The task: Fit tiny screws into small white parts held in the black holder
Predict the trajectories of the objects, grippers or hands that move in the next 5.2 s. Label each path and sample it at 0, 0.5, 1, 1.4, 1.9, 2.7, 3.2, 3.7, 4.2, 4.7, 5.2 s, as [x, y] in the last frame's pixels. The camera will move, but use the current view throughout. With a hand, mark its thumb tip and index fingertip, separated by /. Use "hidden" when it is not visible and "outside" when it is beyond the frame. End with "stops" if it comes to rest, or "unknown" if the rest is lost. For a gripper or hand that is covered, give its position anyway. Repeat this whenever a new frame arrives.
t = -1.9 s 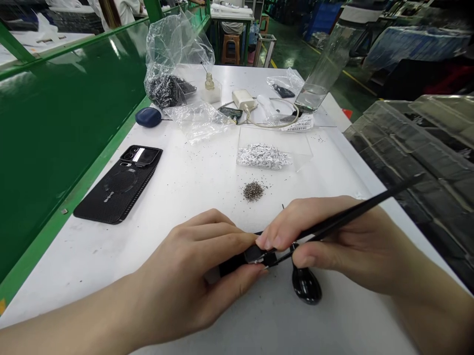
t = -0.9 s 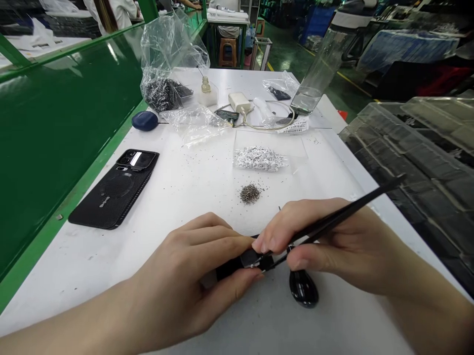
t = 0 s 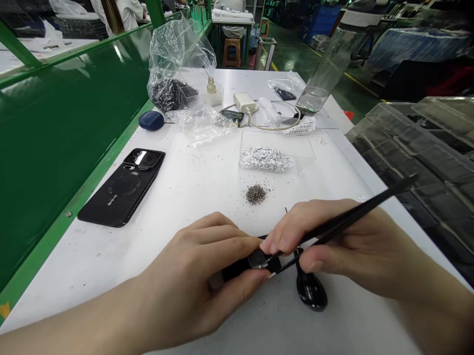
black tweezers: [347, 218] [343, 219] [342, 217] [342, 218] [344, 220] [341, 222] [347, 221] [347, 221] [344, 221] [352, 226] [345, 224]
right hand: [293, 271]/[277, 254] [296, 273]/[277, 255] [296, 271]/[277, 252] [293, 263]/[279, 253] [283, 260]/[274, 256] [285, 258]/[276, 254] [283, 259]/[274, 255] [286, 255]/[274, 253] [288, 258]/[277, 254] [288, 269]/[280, 261] [289, 266]/[279, 258]

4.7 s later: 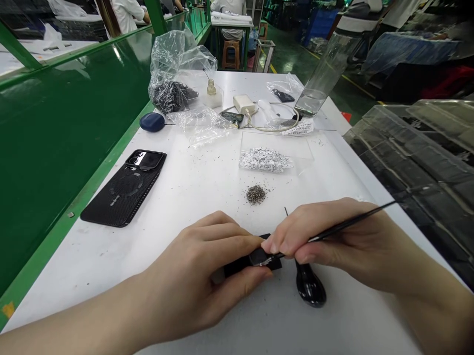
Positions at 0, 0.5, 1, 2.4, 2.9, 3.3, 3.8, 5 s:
black tweezers: [348, 222] [343, 219] [355, 227] [318, 238] stops
black-handled screwdriver: [307, 277] [307, 277] [307, 277] [318, 269] [287, 239] [297, 237] [312, 284] [309, 273]
small black watch-case holder: [259, 256] [259, 256] [259, 257] [258, 254] [254, 257] [252, 256] [256, 254] [247, 250]
left hand: [261, 267]/[270, 260] [265, 269]/[275, 259] [264, 267]/[273, 262] [261, 268]/[281, 264] [263, 267]/[268, 287] [263, 268]/[269, 288] [255, 262]/[274, 261] [256, 152]/[256, 139]
right hand: [289, 264]/[281, 257] [289, 261]/[280, 254] [291, 271]/[281, 263] [302, 248]/[291, 257] [292, 262]/[265, 281] [293, 258]/[269, 276] [313, 264]/[301, 278] [396, 141]/[378, 118]

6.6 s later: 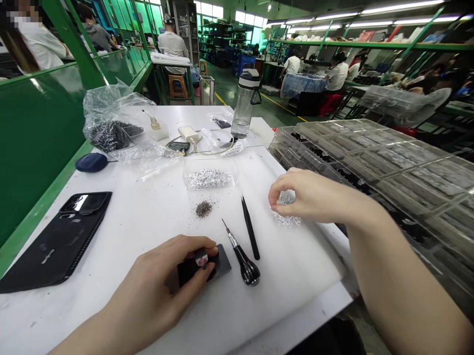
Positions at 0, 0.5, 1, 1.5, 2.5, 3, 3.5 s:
black tweezers: [250, 228] [250, 228] [250, 228] [250, 228] [250, 228] [247, 231] [241, 189]
small black watch-case holder: [201, 259] [203, 251] [203, 252] [199, 252] [208, 272] [208, 279] [208, 278]
small white part: hidden [214, 230] [192, 243] [198, 254] [210, 277] [210, 284] [211, 282]
left hand: [204, 262]/[214, 253] [206, 258]/[216, 244] [206, 258]/[212, 261] [208, 258]/[216, 256] [212, 280]/[233, 263] [211, 284]/[234, 267] [211, 285]/[231, 272]
right hand: [277, 209]/[274, 214] [213, 239]/[224, 236] [202, 244]/[186, 252] [206, 245]/[190, 258] [220, 217]/[229, 215] [234, 216]/[235, 215] [213, 196]/[209, 199]

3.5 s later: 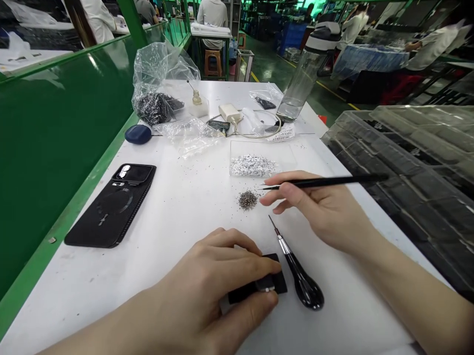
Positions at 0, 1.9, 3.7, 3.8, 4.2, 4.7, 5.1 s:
black tweezers: [326, 181] [302, 194] stops
small black watch-case holder: [264, 283] [259, 275] hidden [258, 277] stops
small white part: [269, 289] [263, 279] hidden [263, 282] stops
left hand: [270, 294]/[297, 286] [266, 285]/[282, 257] unknown
right hand: [274, 185]/[264, 186] [264, 204]/[256, 206] [264, 207]/[257, 209] stops

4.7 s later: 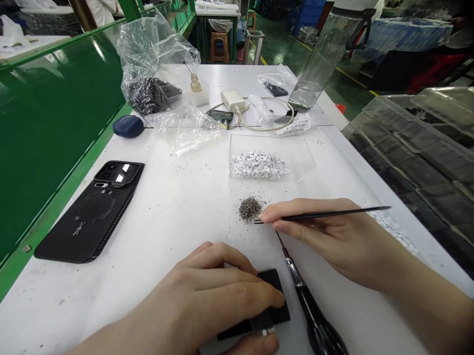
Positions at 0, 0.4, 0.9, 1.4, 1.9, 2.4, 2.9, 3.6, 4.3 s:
black tweezers: [323, 214] [324, 215] [324, 214] [324, 216] [323, 217] [359, 199] [426, 280] [425, 294] [430, 292]
small black watch-case holder: [262, 322] [262, 322] [262, 322] [262, 324] [263, 322] [262, 318] [261, 305] [261, 303] [261, 301]
small white part: [267, 330] [267, 330] [268, 331] [267, 332] [268, 331] [267, 327] [267, 313] [265, 311] [267, 309]
right hand: [270, 225]/[260, 224] [270, 226]/[258, 224] [270, 224]/[261, 225] [269, 225]/[261, 226] [269, 228]/[261, 225] [286, 216]/[281, 216] [312, 333]/[301, 339] [304, 329]/[290, 344] [305, 331]/[292, 346]

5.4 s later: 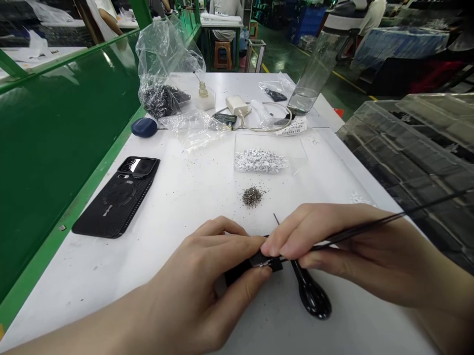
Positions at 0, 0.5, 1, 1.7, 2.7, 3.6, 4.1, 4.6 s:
black tweezers: [368, 226] [372, 235] [353, 245] [346, 245] [353, 240] [351, 221] [361, 234] [378, 232]
left hand: [261, 270]/[270, 285] [259, 269]/[277, 276] [261, 269]/[271, 279] [261, 269]/[272, 282] [262, 268]/[273, 283] [261, 267]/[276, 273] [263, 269]/[276, 278] [263, 269]/[289, 273]
right hand: [295, 268]/[280, 264] [299, 280]/[282, 273] [295, 280]/[280, 277] [290, 276]/[276, 272] [295, 276]/[281, 277] [294, 264]/[282, 263] [288, 271]/[282, 277] [290, 272]/[286, 279]

